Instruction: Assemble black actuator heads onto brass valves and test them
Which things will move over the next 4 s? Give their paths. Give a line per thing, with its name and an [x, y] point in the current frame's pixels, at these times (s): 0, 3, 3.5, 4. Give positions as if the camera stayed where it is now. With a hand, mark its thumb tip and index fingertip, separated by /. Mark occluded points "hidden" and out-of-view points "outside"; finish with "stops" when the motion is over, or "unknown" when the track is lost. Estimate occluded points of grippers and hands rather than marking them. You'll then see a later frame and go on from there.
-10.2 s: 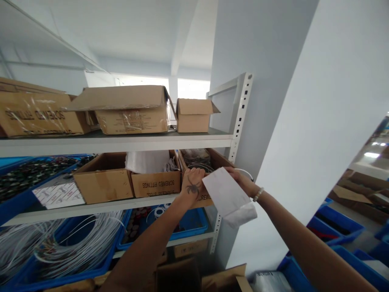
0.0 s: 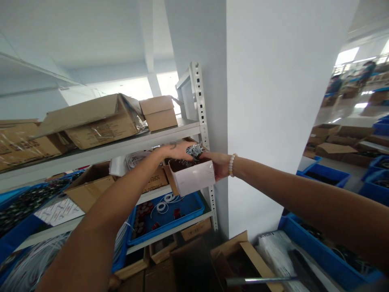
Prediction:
small white cardboard box: [191, 173] [249, 237] [233, 218] [217, 201]
handful of metal wire clips: [194, 150] [240, 226] [227, 210] [214, 194]
right hand: [196, 158]/[198, 165] [262, 221]/[254, 217] unknown

